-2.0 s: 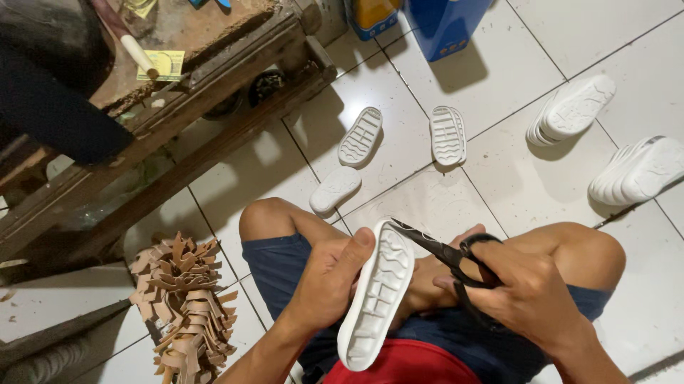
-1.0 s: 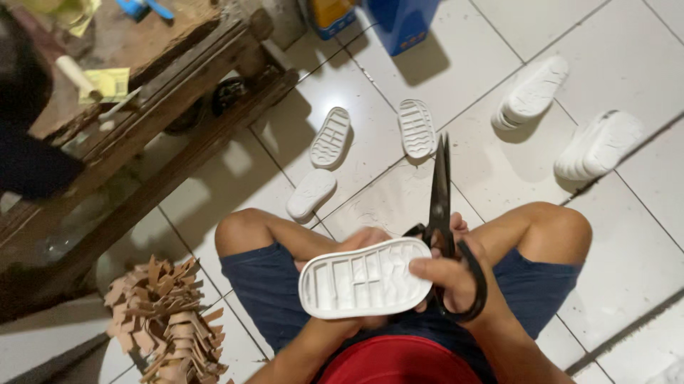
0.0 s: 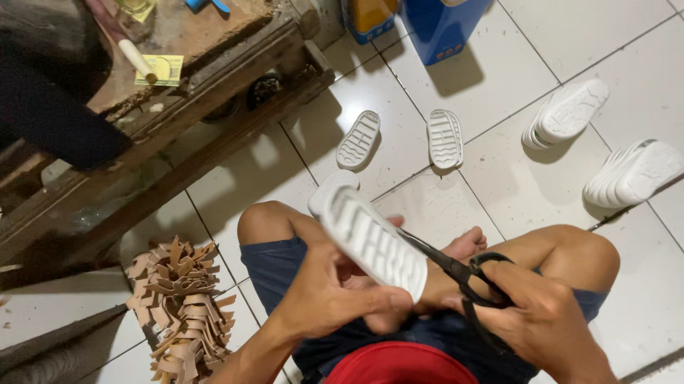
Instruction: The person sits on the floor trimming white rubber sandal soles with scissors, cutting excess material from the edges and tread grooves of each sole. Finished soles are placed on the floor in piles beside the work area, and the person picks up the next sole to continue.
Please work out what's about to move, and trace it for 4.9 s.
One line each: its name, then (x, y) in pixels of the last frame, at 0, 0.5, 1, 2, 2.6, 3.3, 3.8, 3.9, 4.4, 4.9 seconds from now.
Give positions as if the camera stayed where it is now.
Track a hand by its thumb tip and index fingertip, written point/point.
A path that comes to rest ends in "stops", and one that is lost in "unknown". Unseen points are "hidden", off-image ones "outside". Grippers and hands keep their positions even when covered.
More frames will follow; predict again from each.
black scissors: (460, 272) (435, 254) (458, 256) (458, 261) (466, 214) (460, 277) (431, 271) (437, 261) (451, 242) (436, 267)
white rubber sandal sole: (374, 243) (374, 271) (407, 263) (403, 307) (379, 285) (347, 271) (384, 280) (362, 260) (386, 249) (381, 271)
left hand: (399, 303)/(398, 233) (377, 356)/(419, 281) (376, 245)/(382, 197) (369, 247)/(400, 242) (423, 293)/(416, 238) (394, 298)/(363, 213) (375, 330)/(404, 274) (365, 312)/(394, 257) (364, 239)/(374, 222) (357, 235)/(400, 236)
right hand: (455, 303)/(486, 292) (440, 279)/(445, 261) (449, 288)/(447, 273) (469, 281)/(490, 273) (445, 263)/(431, 262) (450, 322)/(475, 300) (447, 303)/(459, 296) (445, 297)/(457, 269) (424, 281)/(417, 284) (429, 296)/(443, 274)

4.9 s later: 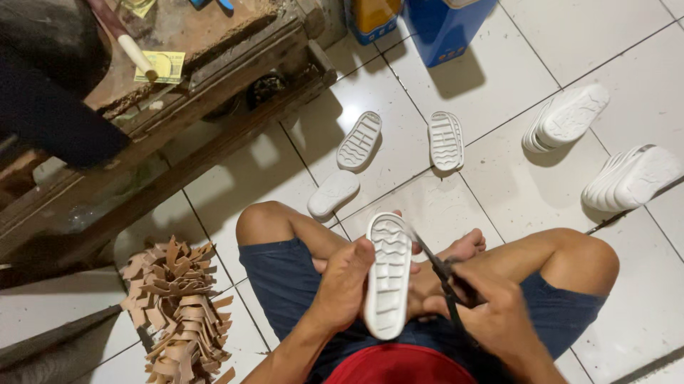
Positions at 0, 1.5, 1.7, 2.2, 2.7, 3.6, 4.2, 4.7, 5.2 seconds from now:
black scissors: (441, 271) (443, 232) (452, 222) (459, 272) (446, 268) (455, 267) (460, 263) (467, 217) (467, 282)
white rubber sandal sole: (387, 275) (448, 146) stops
white rubber sandal sole: (359, 140) (394, 158) (415, 213) (392, 225) (412, 256) (425, 290) (394, 316) (392, 306) (346, 272)
left hand: (363, 239)/(405, 239) (395, 149)/(386, 135) (399, 197)/(395, 171) (344, 212)/(345, 164) (373, 237)/(371, 186) (392, 258)/(391, 211) (365, 241)/(404, 255) (420, 301)/(417, 253) (398, 293)/(359, 212)
right hand: (434, 300)/(448, 279) (427, 236)/(422, 243) (433, 237)/(431, 238) (450, 312)/(467, 278) (445, 302)/(458, 279) (468, 295)/(480, 279) (465, 280)/(494, 279) (446, 266)/(433, 261) (460, 325)/(479, 287)

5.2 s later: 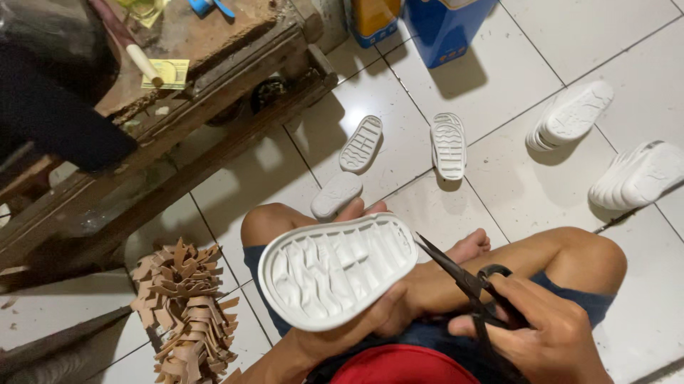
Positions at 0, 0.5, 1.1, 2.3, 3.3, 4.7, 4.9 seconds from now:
black scissors: (468, 283) (466, 283) (440, 277) (448, 267) (455, 273) stops
white rubber sandal sole: (338, 270) (358, 246) (371, 280) (403, 262) (367, 312) (347, 254) (354, 273)
left hand: (395, 293)/(356, 212) (392, 305)/(385, 233) (382, 352)/(418, 277) (362, 251)/(373, 199) (360, 240)/(401, 277) (396, 295)/(367, 216) (404, 310)/(368, 220)
right hand: (461, 326)/(481, 287) (459, 319)/(488, 305) (437, 315)/(444, 288) (456, 294)/(466, 275) (449, 299)/(487, 293) (446, 311)/(455, 276) (446, 325)/(476, 268)

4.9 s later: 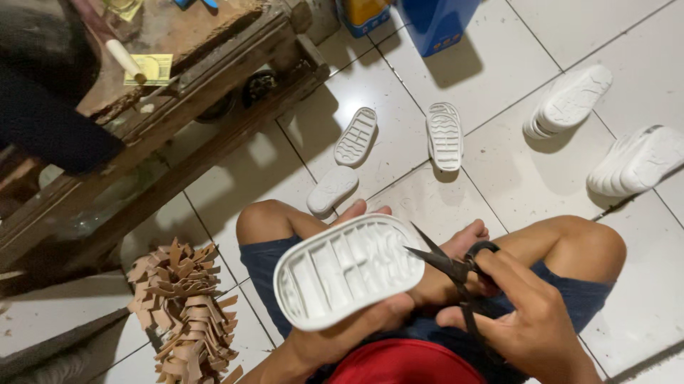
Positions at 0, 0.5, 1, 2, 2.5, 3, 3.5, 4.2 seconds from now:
black scissors: (454, 269) (460, 278) (446, 272) (471, 200) (445, 259) (443, 261) (456, 254) (445, 260)
white rubber sandal sole: (348, 271) (350, 262) (382, 271) (443, 136) stops
white rubber sandal sole: (332, 189) (332, 189) (332, 189) (333, 188) (356, 200) (395, 247) (388, 260) (395, 283)
left hand: (402, 306)/(363, 215) (394, 315)/(374, 228) (399, 337)/(405, 279) (365, 180)/(352, 155) (310, 184)/(323, 146) (358, 237)/(364, 184) (350, 239)/(362, 193) (363, 255)/(379, 218)
right hand: (446, 319)/(475, 261) (447, 320)/(473, 302) (458, 297)/(476, 290) (451, 202)/(443, 211) (435, 286)/(443, 256) (446, 289)/(455, 272) (463, 278)/(472, 249) (444, 286)/(463, 273)

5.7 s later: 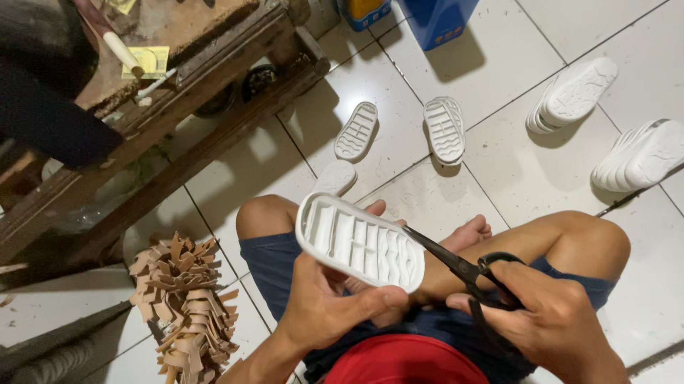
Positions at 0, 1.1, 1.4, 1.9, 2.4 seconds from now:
black scissors: (465, 271) (454, 225) (461, 231) (452, 267) (452, 264)
white rubber sandal sole: (360, 243) (373, 271) (410, 264) (408, 277) (397, 313)
left hand: (396, 299)/(378, 216) (389, 336)/(416, 247) (374, 268)/(375, 200) (375, 261)/(377, 213) (357, 251)/(392, 243)
right hand: (456, 307)/(481, 284) (436, 271)/(420, 256) (450, 274)/(441, 258) (464, 297)/(474, 283) (453, 290)/(484, 277)

